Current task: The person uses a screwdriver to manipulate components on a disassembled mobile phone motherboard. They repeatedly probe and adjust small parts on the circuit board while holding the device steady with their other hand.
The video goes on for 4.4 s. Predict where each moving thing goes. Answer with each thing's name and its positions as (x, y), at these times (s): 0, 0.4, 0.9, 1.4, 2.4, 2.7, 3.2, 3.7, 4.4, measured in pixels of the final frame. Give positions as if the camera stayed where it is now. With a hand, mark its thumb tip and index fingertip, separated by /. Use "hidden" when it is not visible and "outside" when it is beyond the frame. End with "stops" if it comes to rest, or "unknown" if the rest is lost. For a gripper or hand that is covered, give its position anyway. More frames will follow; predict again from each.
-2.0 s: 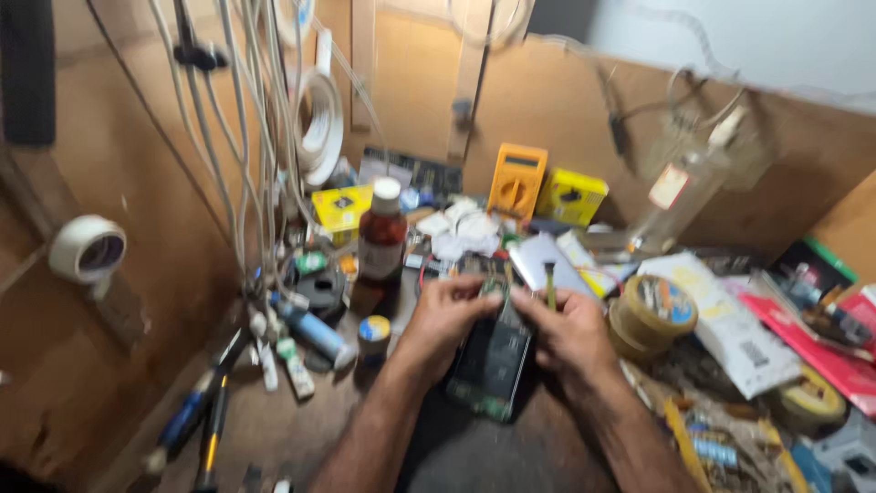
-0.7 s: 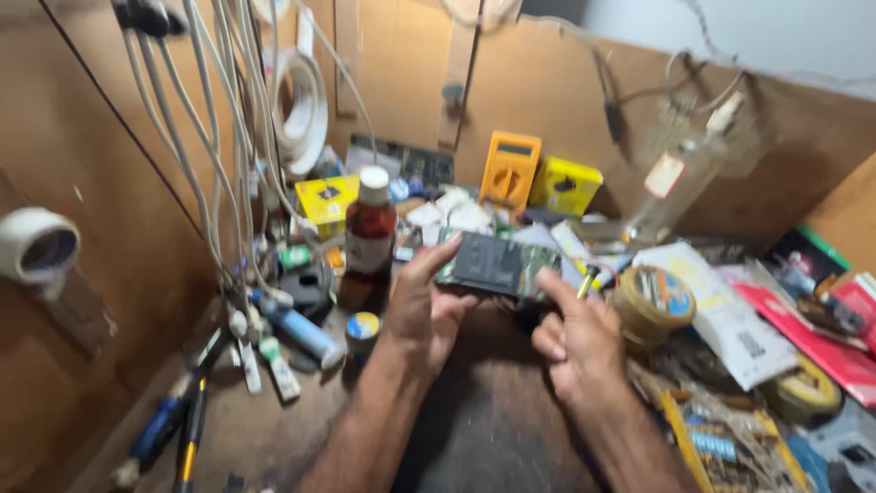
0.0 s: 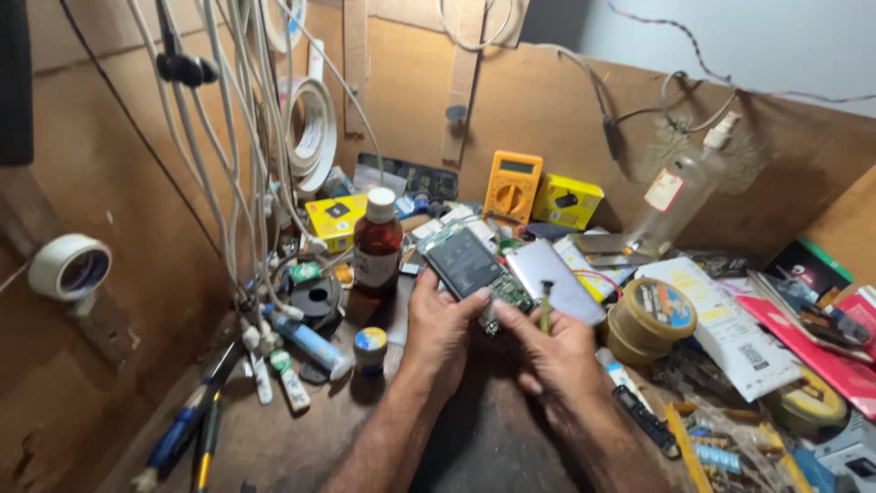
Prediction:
disassembled mobile phone with exposed circuit board: (474, 271) (473, 278) (474, 277) (472, 254) (473, 262) (482, 261) (482, 262) (491, 269) (496, 278)
thin yellow-green screwdriver: (545, 314) (566, 298) (572, 297) (540, 302) (519, 338) (514, 342) (511, 336) (492, 350) (492, 350)
left hand: (487, 293)/(466, 253) (485, 299)/(467, 259) (483, 296)/(469, 253) (480, 279)/(453, 224) (470, 280)/(463, 256) (471, 280)/(467, 247) (472, 280)/(463, 251) (465, 274)/(465, 257) (467, 281)/(466, 264)
right hand: (507, 309)/(519, 326) (531, 293)/(531, 299) (547, 287)/(542, 297) (544, 312)/(549, 306) (529, 340)/(549, 342) (509, 342)/(538, 337) (514, 337)/(531, 336) (565, 284)/(556, 280) (549, 294)/(554, 294)

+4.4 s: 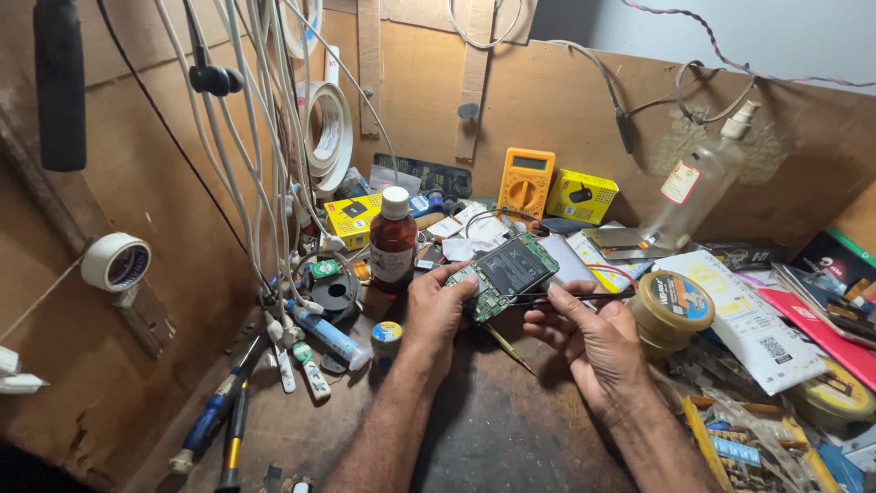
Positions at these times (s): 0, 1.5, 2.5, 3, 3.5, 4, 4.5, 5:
black tweezers: (564, 297) (564, 299) (556, 301) (554, 302) (558, 299) (539, 290) (530, 300) (522, 309)
right hand: (558, 290)/(563, 291) (544, 298)/(532, 297) (541, 297)/(528, 305) (539, 298)/(526, 304) (547, 292)/(535, 298) (521, 300)/(505, 301) (511, 306)/(502, 311) (505, 314)/(501, 304)

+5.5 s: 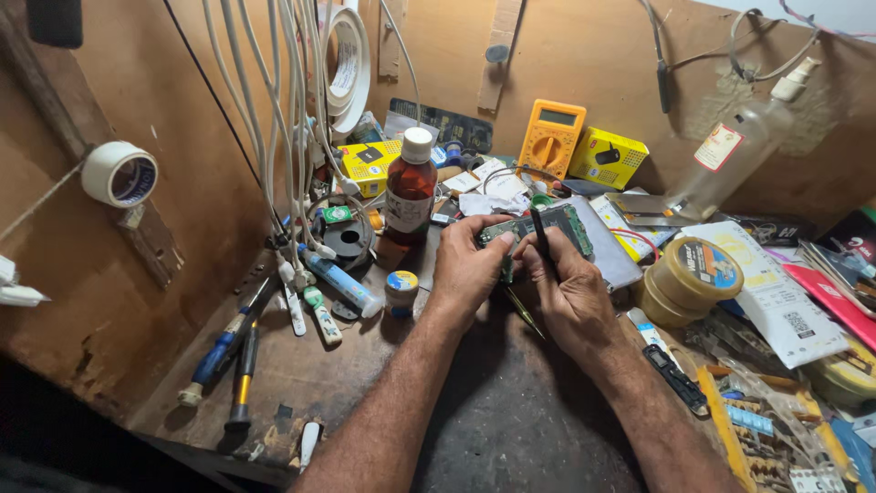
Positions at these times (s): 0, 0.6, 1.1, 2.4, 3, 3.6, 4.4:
disassembled mobile phone with exposed circuit board: (534, 237) (536, 237) (526, 238) (520, 223) stops
black tweezers: (543, 246) (537, 250) (571, 234) (576, 249) (576, 253) stops
left hand: (509, 235)/(512, 221) (510, 236)/(511, 222) (505, 234)/(506, 221) (489, 222)/(486, 212) stops
right hand: (524, 253)/(519, 256) (523, 253)/(515, 252) (548, 238)/(539, 245) (572, 245)/(563, 246) (572, 250)/(563, 247) (570, 250)/(559, 250) (570, 250)/(556, 252)

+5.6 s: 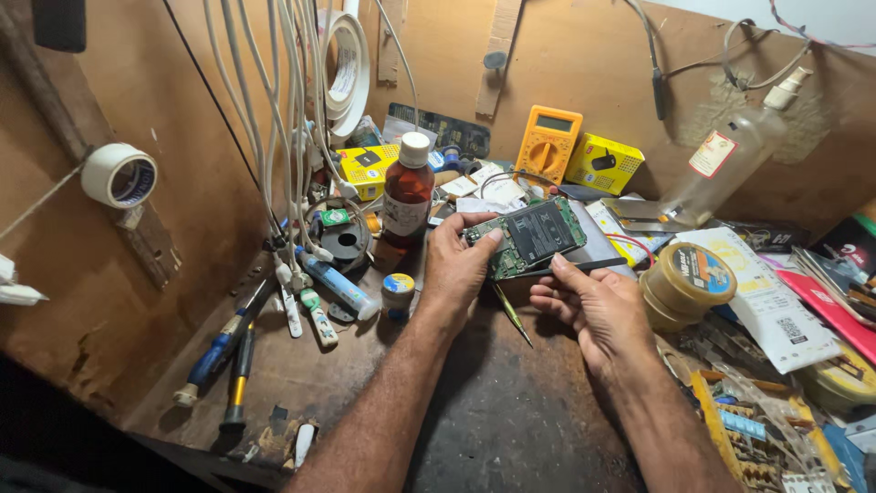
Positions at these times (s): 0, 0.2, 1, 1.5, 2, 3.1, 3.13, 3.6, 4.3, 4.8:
black tweezers: (563, 270) (563, 270) (564, 271) (563, 271) (564, 271) (580, 254) (579, 255) (575, 256) stops
right hand: (560, 261)/(552, 271) (561, 260)/(555, 272) (561, 260)/(555, 271) (561, 260)/(556, 270) (561, 261)/(561, 272) (570, 249)/(566, 248) (570, 250)/(566, 248) (568, 253)/(560, 251) stops

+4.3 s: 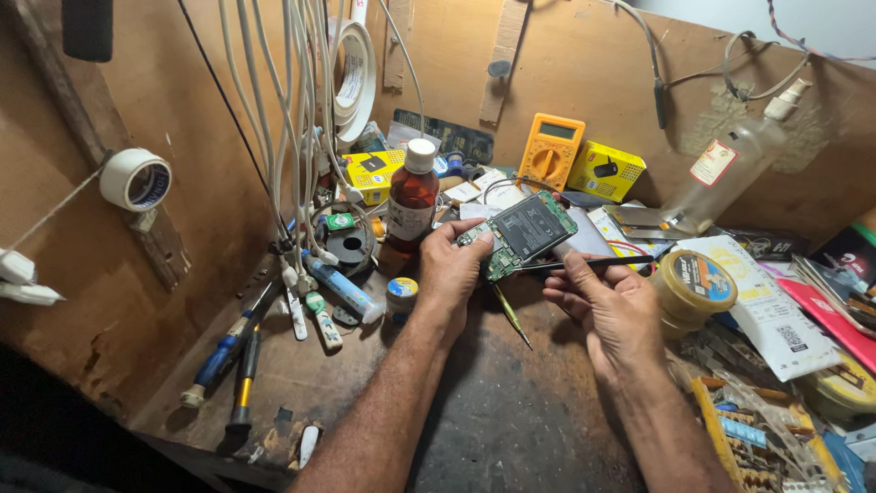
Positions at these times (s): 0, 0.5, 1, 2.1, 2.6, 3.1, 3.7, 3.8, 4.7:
right hand: (577, 258)/(569, 257) (572, 261)/(564, 260) (572, 263)/(562, 263) (569, 264)/(560, 264) (569, 263)/(560, 270) stops

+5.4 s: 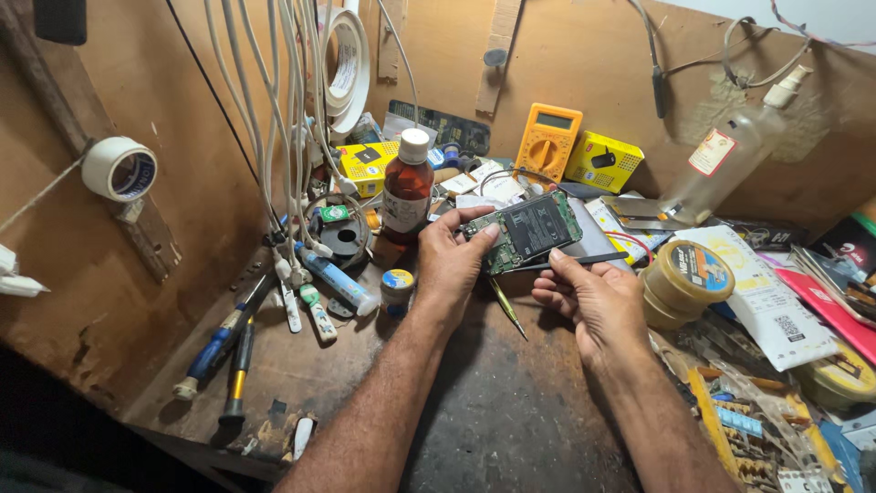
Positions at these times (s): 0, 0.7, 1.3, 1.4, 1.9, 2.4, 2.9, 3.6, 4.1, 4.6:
black tweezers: (563, 263) (562, 262) (563, 261) (563, 261) (566, 258) (569, 255) (570, 254) (572, 253) (574, 250) (590, 245)
right hand: (558, 254)/(556, 264) (558, 252)/(556, 264) (560, 253)/(558, 263) (559, 251)/(557, 261) (559, 248)/(558, 258) (559, 246)/(557, 256) (562, 247)/(557, 255) (561, 247)/(559, 255) (559, 245)/(556, 253) (573, 238)/(568, 244)

